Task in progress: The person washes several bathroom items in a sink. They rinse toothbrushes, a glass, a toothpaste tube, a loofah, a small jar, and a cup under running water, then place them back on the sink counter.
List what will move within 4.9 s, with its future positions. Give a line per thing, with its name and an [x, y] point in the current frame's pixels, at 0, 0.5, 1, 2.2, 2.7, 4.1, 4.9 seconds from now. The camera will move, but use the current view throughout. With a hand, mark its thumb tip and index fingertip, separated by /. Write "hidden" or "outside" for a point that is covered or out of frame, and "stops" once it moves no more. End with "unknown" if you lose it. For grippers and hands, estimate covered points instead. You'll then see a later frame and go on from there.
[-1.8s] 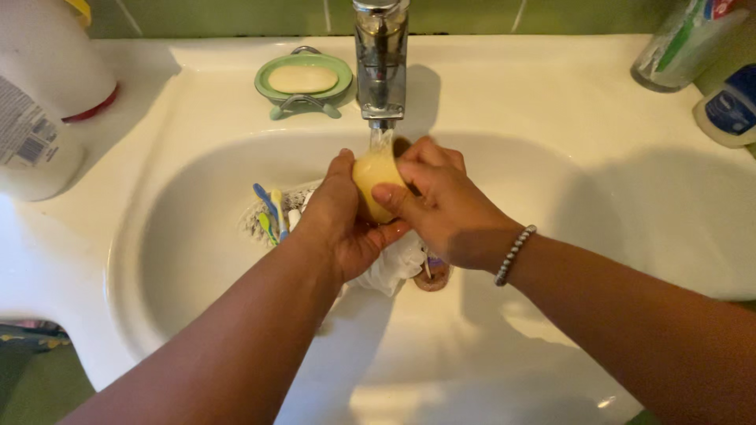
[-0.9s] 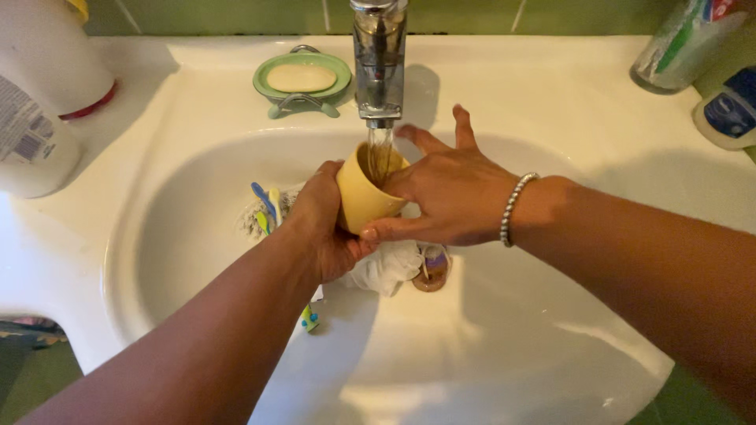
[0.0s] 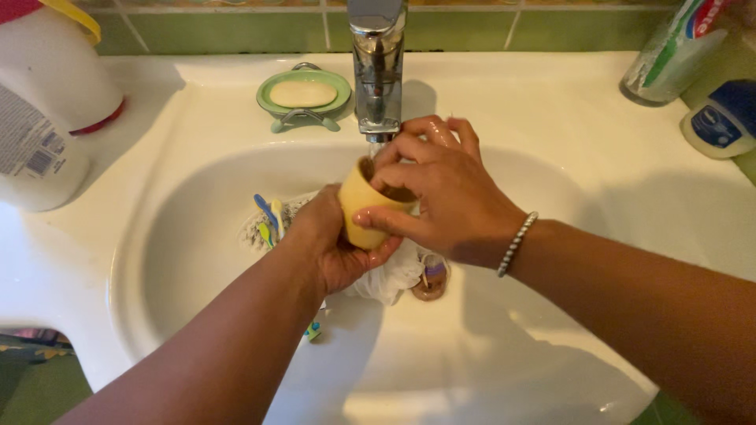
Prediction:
yellow cup: [373, 203] [388, 190] [383, 219] [235, 152] [383, 203] [489, 224] [492, 217]
left hand: [355, 182]/[388, 183] [353, 152]/[373, 153] [350, 176]/[378, 203] [189, 131]/[278, 144] [337, 178]/[387, 202] [450, 282]/[447, 221] [396, 264]/[401, 235]
right hand: [367, 224]/[382, 203] [383, 192]/[361, 172] [371, 189]/[360, 207] [389, 196]/[381, 192] [384, 154]/[382, 172] [481, 203]/[482, 209] [483, 252]/[488, 169]

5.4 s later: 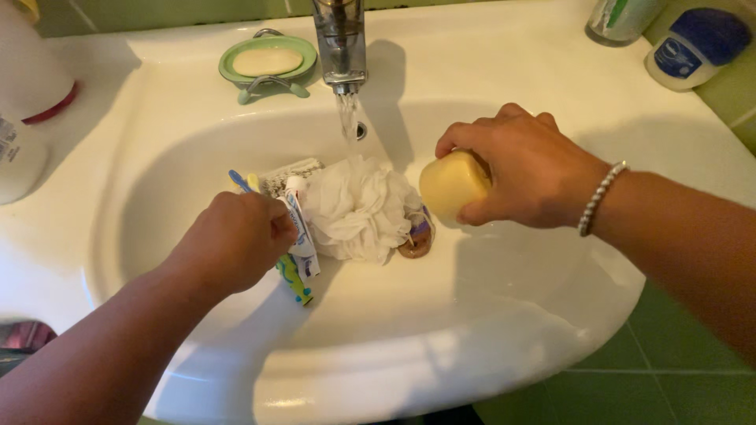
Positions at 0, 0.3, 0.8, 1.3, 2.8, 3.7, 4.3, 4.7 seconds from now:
yellow cup: [455, 187] [449, 172] [468, 162] [530, 79] [514, 37] stops
bunch of colorful toothbrushes: [283, 257] [283, 257] [283, 257] [301, 218] [320, 149] [269, 165] [356, 171] [316, 167]
toothpaste tube with wide white cap: [301, 222] [301, 222] [301, 222] [301, 222] [392, 122] [419, 178] [459, 151] [374, 137]
small toothpaste tube with narrow cap: [300, 241] [300, 241] [300, 241] [307, 215] [332, 157] [293, 171] [339, 124] [332, 140]
left hand: [288, 234]/[284, 235] [276, 240]/[262, 236] [318, 219]/[277, 239] [316, 213]/[306, 227] [366, 160]/[367, 175] [326, 160]/[329, 190] [362, 126]/[370, 147] [352, 138]/[356, 168]
right hand: [465, 213]/[453, 145] [456, 198]/[443, 128] [472, 202]/[470, 137] [524, 116]/[524, 47] [401, 83]/[405, 87] [392, 172]/[374, 138] [413, 141]/[418, 142] [360, 163]/[368, 175]

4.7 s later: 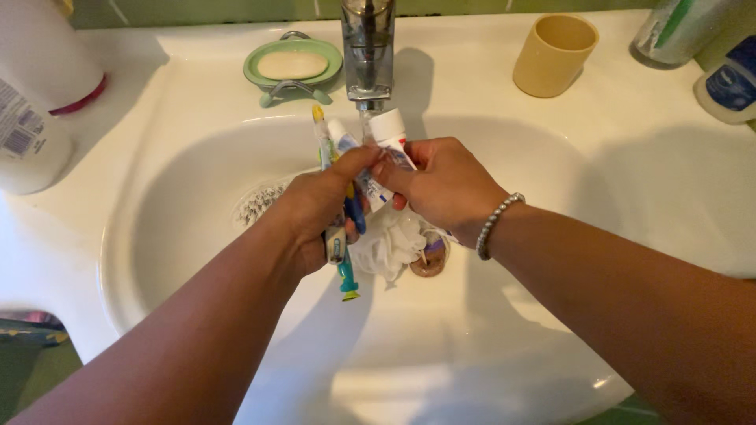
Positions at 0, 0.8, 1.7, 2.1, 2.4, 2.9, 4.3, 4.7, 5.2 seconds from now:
bunch of colorful toothbrushes: [339, 203] [332, 177] [346, 218] [343, 219] [362, 190] [333, 207] [342, 204] [348, 203] [402, 146]
toothpaste tube with wide white cap: [396, 148] [438, 172] [419, 149] [420, 152] [484, 128] [452, 136] [402, 107] [412, 110] [486, 101]
small toothpaste tube with narrow cap: [354, 159] [375, 177] [409, 210] [409, 170] [468, 137] [438, 147] hidden hidden [464, 97]
left hand: [372, 148]/[374, 179] [377, 158]/[364, 173] [374, 183]/[389, 202] [363, 163]/[379, 197] [390, 135]/[395, 161] [355, 159]/[360, 171] [343, 163]/[355, 210] [347, 160]/[361, 203] [367, 139]/[370, 193]
right hand: [379, 174]/[385, 187] [389, 186]/[401, 178] [378, 133]/[393, 153] [382, 133]/[386, 149] [452, 89]/[451, 107] [410, 134]/[408, 133] [346, 138]/[349, 153] [355, 140]/[357, 139] [422, 103]/[421, 110]

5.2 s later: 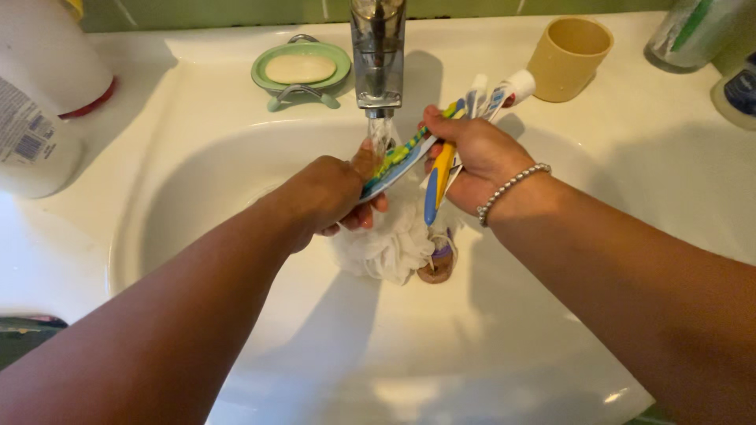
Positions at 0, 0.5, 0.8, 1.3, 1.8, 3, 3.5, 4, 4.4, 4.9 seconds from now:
bunch of colorful toothbrushes: [409, 156] [443, 138] [445, 137] [417, 166] [421, 168] [446, 120] [436, 133] [437, 136] [435, 136] [436, 153]
toothpaste tube with wide white cap: [494, 109] [549, 94] [558, 99] [516, 144] [528, 149] [510, 75] [495, 102] [497, 104] [495, 106] [500, 136]
small toothpaste tube with narrow cap: [472, 106] [527, 85] [540, 87] [501, 134] [520, 136] [483, 80] [467, 100] [470, 103] [469, 105] [488, 122]
left hand: [373, 148]/[376, 203] [374, 151]/[384, 170] [369, 149]/[374, 176] [346, 163]/[364, 168] [380, 167]/[381, 181] [472, 196]/[436, 153] [435, 209]/[411, 173] [438, 211]/[409, 170] [437, 214]/[411, 176] [403, 184]/[409, 181]
right hand: [430, 112]/[428, 119] [479, 91]/[479, 97] [485, 92]/[483, 96] [439, 143]/[438, 143] [459, 140]/[453, 150] [437, 87]/[429, 106] [426, 106]/[419, 128] [428, 108]/[420, 131] [429, 111]/[419, 131] [452, 107]/[442, 118]

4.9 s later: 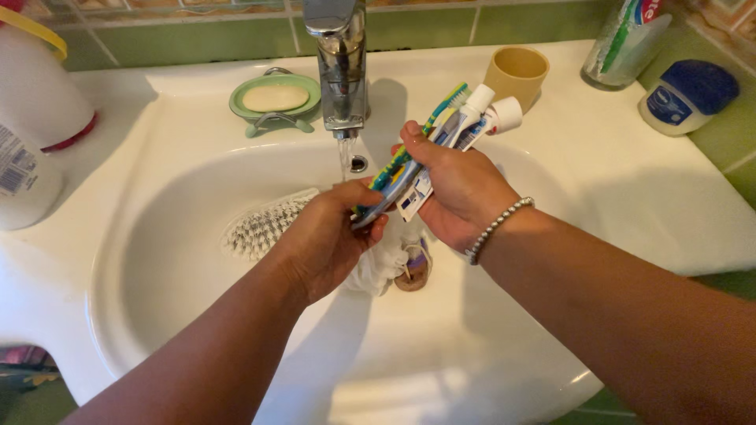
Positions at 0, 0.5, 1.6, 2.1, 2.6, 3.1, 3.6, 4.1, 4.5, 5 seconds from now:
toothpaste tube with wide white cap: [461, 148] [449, 171] [458, 186] [454, 200] [449, 199] [450, 198] [449, 201] [459, 197] stops
small toothpaste tube with narrow cap: [449, 136] [466, 142] [485, 156] [482, 171] [479, 171] [483, 173] [482, 176] [489, 167] stops
left hand: [377, 195]/[383, 192] [329, 148]/[356, 191] [343, 188]/[358, 183] [334, 187]/[341, 183] [329, 186]/[335, 179] [324, 182]/[342, 187] [323, 180]/[339, 185] [331, 186]/[346, 204] stops
right hand: [416, 124]/[409, 134] [416, 127]/[403, 138] [446, 137]/[433, 144] [438, 149]/[426, 158] [438, 148]/[424, 155] [442, 148]/[427, 155] [439, 148]/[424, 155] [442, 147]/[431, 154] stops

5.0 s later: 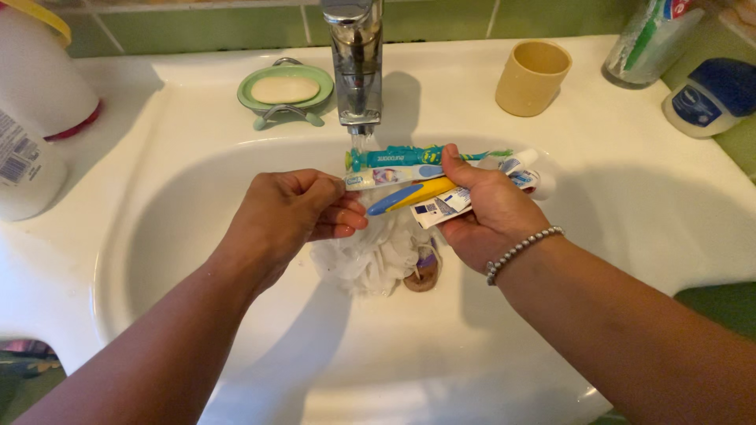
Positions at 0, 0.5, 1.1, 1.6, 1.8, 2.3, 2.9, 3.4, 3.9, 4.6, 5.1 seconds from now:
bunch of colorful toothbrushes: [415, 172] [424, 165] [394, 169] [507, 89] [534, 1] [478, 196] [556, 116] [527, 85] [517, 96] hidden hidden
toothpaste tube with wide white cap: [470, 198] [479, 192] [454, 158] [568, 32] [546, 73] [503, 153] [634, 59] [581, 43] [576, 45] hidden hidden
small toothpaste tube with narrow cap: [503, 169] [520, 161] [461, 126] [467, 133] [470, 136] [477, 143] [621, 37] [570, 24] [562, 33] hidden hidden
left hand: [337, 181]/[355, 200] [355, 155]/[361, 183] [340, 164]/[362, 186] [359, 172]/[366, 179] [305, 116]/[304, 129] [307, 192]/[321, 198] [340, 200]/[349, 207] [348, 201]/[359, 209] [367, 197]/[373, 205] [384, 201]/[388, 209] [387, 192]/[386, 203]
right hand: [453, 146]/[443, 153] [469, 139]/[455, 141] [409, 131]/[397, 128] [505, 8]/[490, 26] outside [447, 174]/[451, 191] [562, 52]/[554, 66] [524, 34]/[524, 40] [504, 58]/[506, 63] unknown

